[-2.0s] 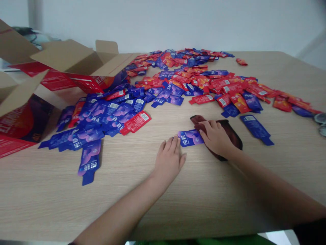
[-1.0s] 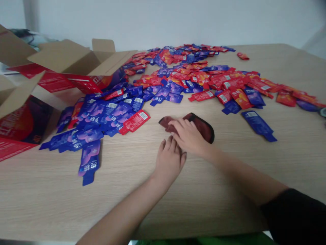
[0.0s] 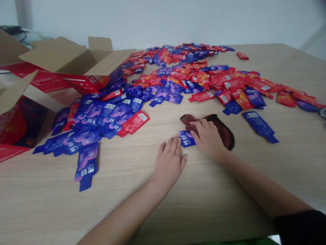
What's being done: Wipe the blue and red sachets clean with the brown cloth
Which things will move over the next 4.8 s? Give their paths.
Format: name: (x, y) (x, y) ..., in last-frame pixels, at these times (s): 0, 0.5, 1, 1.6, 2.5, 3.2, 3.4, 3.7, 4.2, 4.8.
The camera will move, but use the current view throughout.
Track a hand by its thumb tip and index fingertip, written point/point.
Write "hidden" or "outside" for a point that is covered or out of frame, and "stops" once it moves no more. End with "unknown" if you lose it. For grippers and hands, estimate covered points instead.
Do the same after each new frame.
brown cloth: (210, 129) (192, 131) (201, 123) (210, 124) (198, 129) (209, 126) (221, 126) (192, 128) (198, 126) (193, 119)
blue sachet: (189, 138) (188, 138) (186, 138) (190, 137) (183, 143) (189, 137) (193, 136) (190, 137) (184, 138) (187, 138)
right hand: (193, 132)/(191, 125) (175, 137)/(172, 130) (188, 128)/(185, 121) (196, 125)/(194, 119) (185, 137)/(184, 131) (194, 134)/(193, 127) (206, 123)/(206, 121) (179, 139)/(176, 132) (186, 130)/(184, 125) (191, 127)/(187, 122)

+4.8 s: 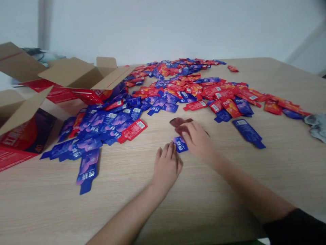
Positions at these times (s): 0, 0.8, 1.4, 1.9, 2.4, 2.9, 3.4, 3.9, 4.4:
brown cloth: (185, 127) (192, 135) (196, 133) (187, 136) (190, 136) (211, 131) (226, 131) (206, 133) (208, 137)
blue sachet: (181, 144) (179, 149) (181, 145) (179, 147) (178, 149) (187, 140) (191, 139) (188, 141) (187, 143)
left hand: (179, 160)/(176, 146) (176, 158)/(176, 147) (176, 158)/(176, 146) (176, 158)/(175, 148) (177, 158)/(176, 147) (183, 143)/(176, 141) (179, 146)/(185, 146) (175, 160)/(178, 149) (175, 160)/(178, 149)
right hand: (184, 133)/(180, 129) (182, 144)/(181, 139) (185, 143)/(186, 138) (175, 145)/(175, 140) (180, 145)/(178, 138) (195, 141)/(200, 125) (221, 128)/(223, 122) (199, 132)/(196, 118) (199, 138)/(197, 128)

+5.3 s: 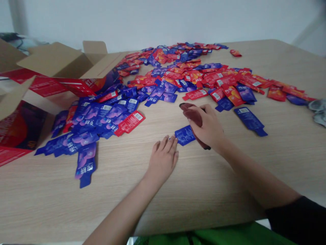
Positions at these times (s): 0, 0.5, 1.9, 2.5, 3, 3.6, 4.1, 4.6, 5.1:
brown cloth: (196, 122) (207, 128) (185, 130) (188, 129) (208, 124) (199, 127) (185, 130) (196, 128) (208, 128)
blue sachet: (186, 135) (187, 134) (180, 142) (181, 139) (190, 133) (187, 136) (179, 141) (186, 137) (189, 135)
right hand: (189, 122)/(187, 112) (196, 124)/(193, 117) (179, 136)/(174, 124) (182, 133)/(179, 123) (202, 119)/(198, 111) (196, 130)/(196, 117) (182, 139)/(180, 126) (191, 132)/(191, 117) (201, 127)/(202, 117)

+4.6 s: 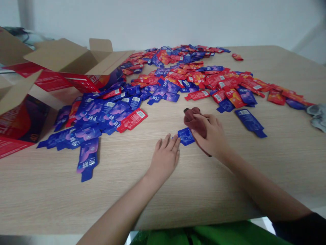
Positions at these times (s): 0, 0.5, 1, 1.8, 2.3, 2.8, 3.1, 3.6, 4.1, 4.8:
brown cloth: (198, 127) (210, 127) (212, 128) (198, 125) (208, 128) (210, 130) (184, 133) (185, 132) (204, 123) (181, 131)
blue sachet: (187, 136) (191, 134) (191, 134) (188, 136) (191, 134) (191, 135) (199, 127) (199, 126) (188, 134) hidden
right hand: (192, 130)/(193, 117) (203, 126)/(204, 117) (206, 126)/(205, 119) (194, 127)/(193, 115) (204, 125)/(203, 118) (205, 130)/(203, 121) (184, 139)/(181, 124) (186, 140)/(181, 126) (200, 131)/(200, 116) (180, 140)/(175, 127)

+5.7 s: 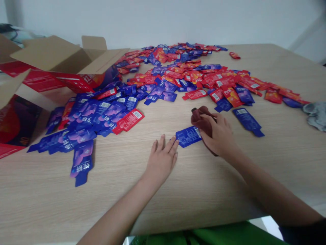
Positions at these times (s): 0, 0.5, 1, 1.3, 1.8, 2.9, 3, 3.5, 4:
brown cloth: (206, 127) (213, 131) (225, 122) (183, 130) (211, 124) (204, 126) (187, 136) (186, 132) (197, 124)
blue sachet: (189, 136) (192, 139) (192, 137) (182, 146) (191, 138) (189, 139) (189, 139) (188, 139) (186, 139)
right hand: (201, 131)/(199, 119) (209, 133)/(208, 121) (219, 124)/(219, 109) (184, 140)/(179, 125) (205, 125)/(203, 115) (201, 137)/(200, 121) (190, 147)/(184, 131) (185, 143)/(183, 127) (195, 136)/(194, 120)

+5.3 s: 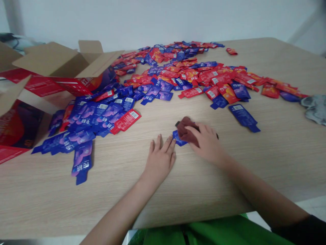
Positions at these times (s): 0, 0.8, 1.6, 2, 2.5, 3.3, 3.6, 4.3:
brown cloth: (190, 131) (208, 131) (212, 123) (229, 123) (233, 134) (211, 133) (185, 134) (214, 129)
blue sachet: (180, 138) (187, 133) (128, 106) (137, 111) stops
red sachet: (192, 93) (192, 93) (192, 93) (192, 91) (195, 131) (190, 139) (181, 146) (189, 138)
left hand: (173, 153)/(175, 141) (175, 152)/(177, 138) (139, 119)/(127, 110) (182, 101)/(181, 88) (189, 152)/(190, 136) (186, 160)/(179, 140) (185, 160)/(177, 143) (185, 161)/(176, 141)
right hand: (191, 140)/(187, 129) (205, 131)/(203, 120) (208, 122)/(204, 112) (225, 118)/(225, 111) (227, 129)/(225, 119) (206, 132)/(206, 122) (186, 143)/(179, 131) (210, 128)/(208, 116)

